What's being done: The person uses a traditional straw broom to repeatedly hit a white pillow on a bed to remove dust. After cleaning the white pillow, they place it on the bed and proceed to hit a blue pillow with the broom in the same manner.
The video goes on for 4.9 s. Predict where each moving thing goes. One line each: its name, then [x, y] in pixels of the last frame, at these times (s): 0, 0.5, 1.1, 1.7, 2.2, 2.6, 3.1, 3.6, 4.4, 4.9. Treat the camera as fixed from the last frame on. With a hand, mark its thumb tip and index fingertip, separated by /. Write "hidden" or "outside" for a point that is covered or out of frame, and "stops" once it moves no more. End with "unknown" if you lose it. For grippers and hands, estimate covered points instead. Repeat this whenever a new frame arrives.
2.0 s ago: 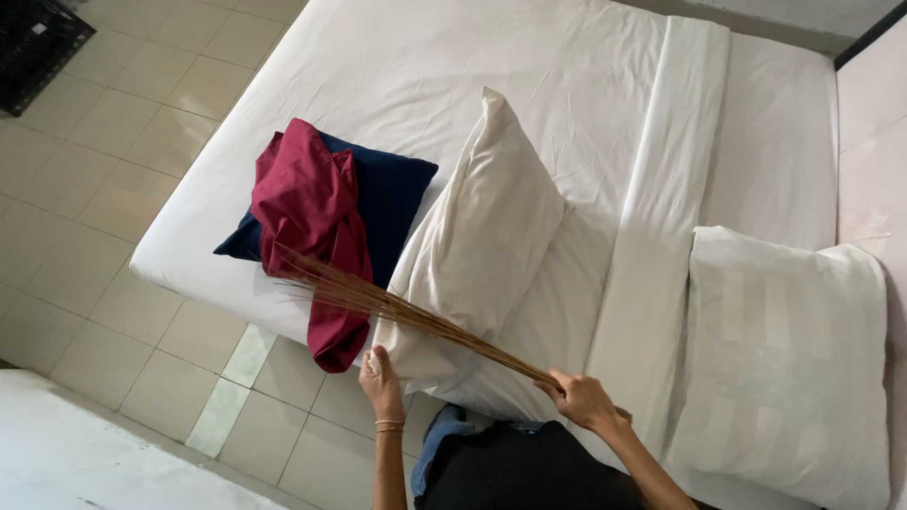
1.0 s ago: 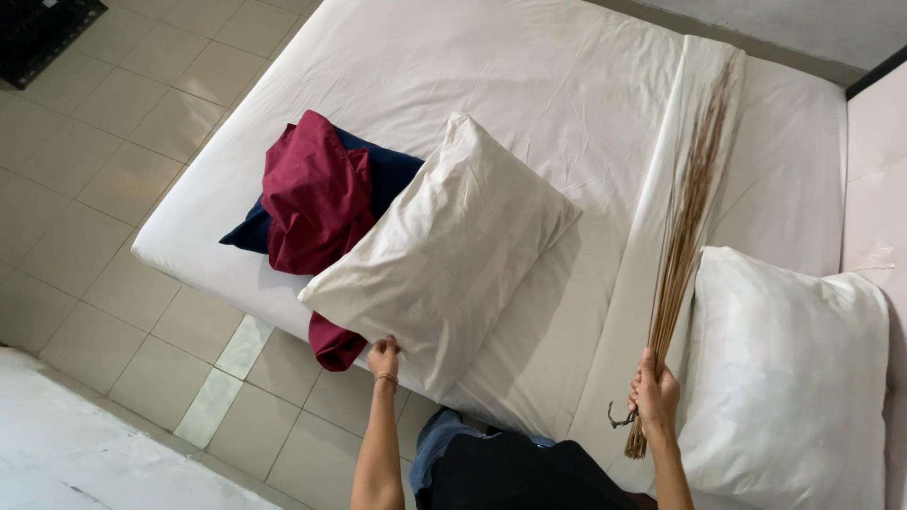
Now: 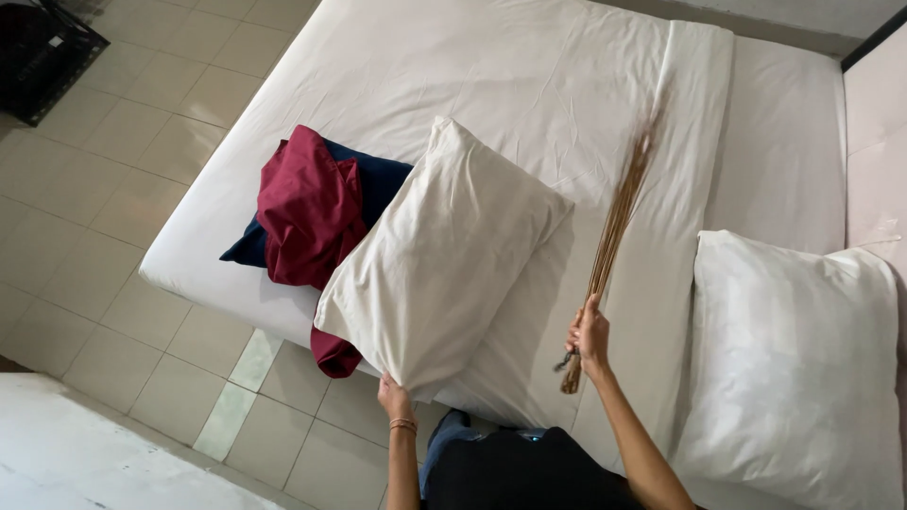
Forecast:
straw broom: [612, 238] [553, 249] [606, 253] [603, 249] [434, 340] [489, 294] [497, 298] [538, 295] [495, 349] [585, 331]
white pillow with loose pillowcase: [439, 258] [437, 256] [443, 262] [443, 263] [436, 259] [439, 262] [434, 263] [426, 271] [437, 265] [443, 262]
left hand: [384, 374]/[396, 369] [383, 369]/[397, 369] [396, 376]/[404, 376] [388, 384]/[396, 377] [378, 378]/[393, 389] [321, 327]/[321, 332] [318, 310]/[295, 306] [295, 309]/[308, 312] [305, 318]/[325, 318] [397, 355]/[403, 360]
right hand: [595, 295]/[579, 321] [574, 330]/[573, 364] [592, 346]/[594, 379] [590, 354]/[588, 383] [524, 418]/[548, 430] [522, 403]/[542, 432] [525, 422]/[548, 450] [542, 402]/[548, 423] [502, 421]/[518, 443] [565, 431]/[585, 469]

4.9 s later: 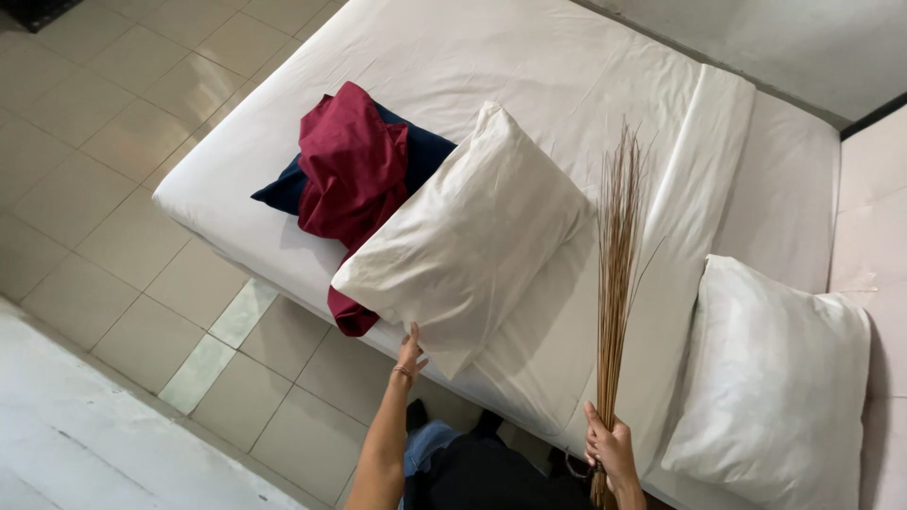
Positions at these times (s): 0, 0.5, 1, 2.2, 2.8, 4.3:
straw broom: [614, 312] [625, 321] [447, 302] [619, 302] [539, 303] [559, 271]
left hand: [413, 323]/[413, 331] [445, 336]/[457, 352] [419, 289]/[424, 282] [411, 311]/[425, 331] [415, 317]/[434, 326] [399, 331]/[398, 351]
right hand: [584, 403]/[601, 439] [617, 391]/[605, 411] [522, 400]/[529, 412] [608, 379]/[594, 397] [543, 355]/[536, 363] [578, 358]/[594, 379]

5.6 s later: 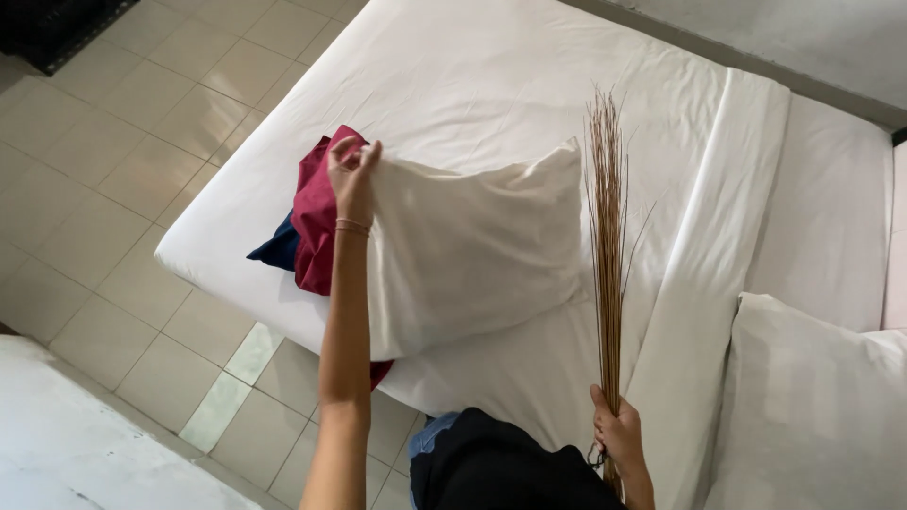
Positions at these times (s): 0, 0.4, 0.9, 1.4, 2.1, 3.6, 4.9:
straw broom: [609, 290] [592, 295] [751, 353] [472, 325] [689, 300] [533, 278] [498, 213]
white pillow with loose pillowcase: [475, 248] [451, 239] [446, 243] [447, 259] [452, 268] [445, 255] [434, 235]
left hand: [379, 148]/[359, 139] [324, 241]/[321, 248] [343, 320]/[345, 343] [366, 356]/[370, 370] [375, 374]/[377, 383] [319, 283]/[339, 282] [314, 176]/[321, 194]
right hand: [591, 387]/[607, 416] [584, 389]/[597, 415] [657, 352]/[638, 386] [543, 401]/[567, 421] [586, 369]/[595, 411] [559, 404]/[578, 431] [507, 328]/[521, 352]

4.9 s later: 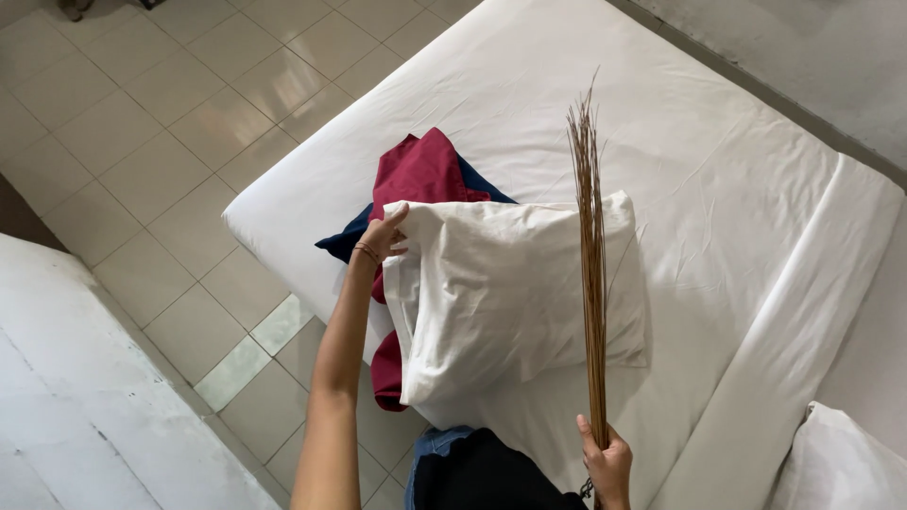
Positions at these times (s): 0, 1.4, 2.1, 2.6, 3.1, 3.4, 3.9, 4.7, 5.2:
straw broom: [594, 290] [561, 354] [495, 393] [448, 435] [492, 433] [678, 413] [498, 453] [681, 487] [658, 487]
white pillow with loose pillowcase: [513, 290] [513, 304] [522, 327] [525, 336] [531, 341] [526, 340] [526, 332] [529, 337] [527, 343]
left hand: [409, 205]/[406, 219] [425, 374]/[421, 397] [403, 423]/[414, 432] [414, 428]/[422, 446] [414, 437]/[429, 445] [414, 440]/[432, 440] [406, 431]/[422, 422] [417, 435]/[430, 427] [425, 441]/[440, 435]
right hand: [580, 418]/[590, 449] [565, 445]/[590, 460] [548, 475]/[554, 499] outside outside outside outside outside outside

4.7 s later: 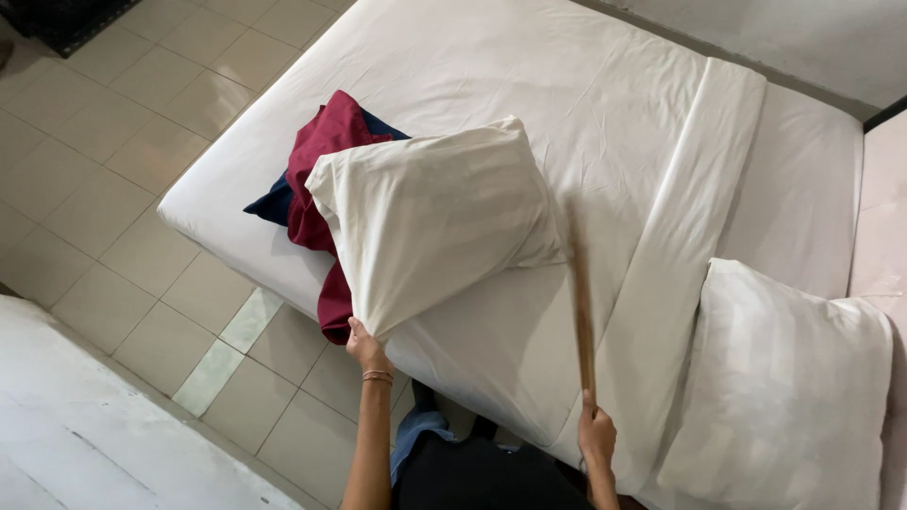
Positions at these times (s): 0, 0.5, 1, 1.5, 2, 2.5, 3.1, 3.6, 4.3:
straw broom: [582, 312] [565, 317] [555, 237] [567, 225] [538, 195] [559, 264] [531, 305] [557, 305] [570, 319]
left hand: [350, 318]/[365, 315] [358, 321]/[375, 320] [360, 326]/[365, 327] [360, 330]/[365, 329] [357, 331]/[361, 331] [360, 322]/[365, 321] [359, 323]/[376, 323] [361, 321]/[375, 320] [445, 290]/[440, 320]
right hand: [586, 391]/[586, 427] [563, 356]/[556, 389] [557, 296]/[551, 324] [572, 276]/[570, 297] [572, 257]/[581, 277] [558, 326]/[552, 353] [560, 389]/[561, 411] [566, 377]/[560, 402] [568, 393]/[561, 424]

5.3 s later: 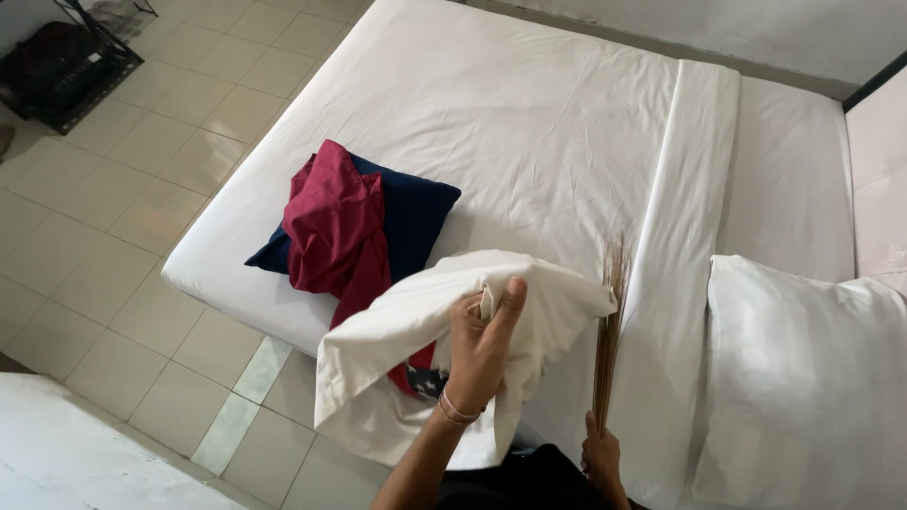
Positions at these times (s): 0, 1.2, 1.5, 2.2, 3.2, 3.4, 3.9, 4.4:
straw broom: [607, 354] [580, 266] [456, 292] [512, 312] [610, 290] [558, 299] [652, 221] [618, 218]
white pillow with loose pillowcase: [453, 340] [419, 305] [437, 302] [449, 306] [455, 329] [461, 332] [471, 353] [466, 361]
left hand: [522, 284]/[497, 336] [312, 288]/[331, 293] [376, 279]/[365, 277] [407, 279]/[405, 273] [414, 274]/[430, 274] [437, 281]/[462, 294] [514, 316]/[526, 338] [566, 375]/[556, 366]
right hand: [589, 410]/[588, 440] [567, 365]/[563, 389] [518, 381]/[529, 385] [560, 402]/[569, 405] [592, 406]/[588, 411] [563, 395]/[562, 415] [549, 368]/[586, 322] [558, 354]/[565, 350]

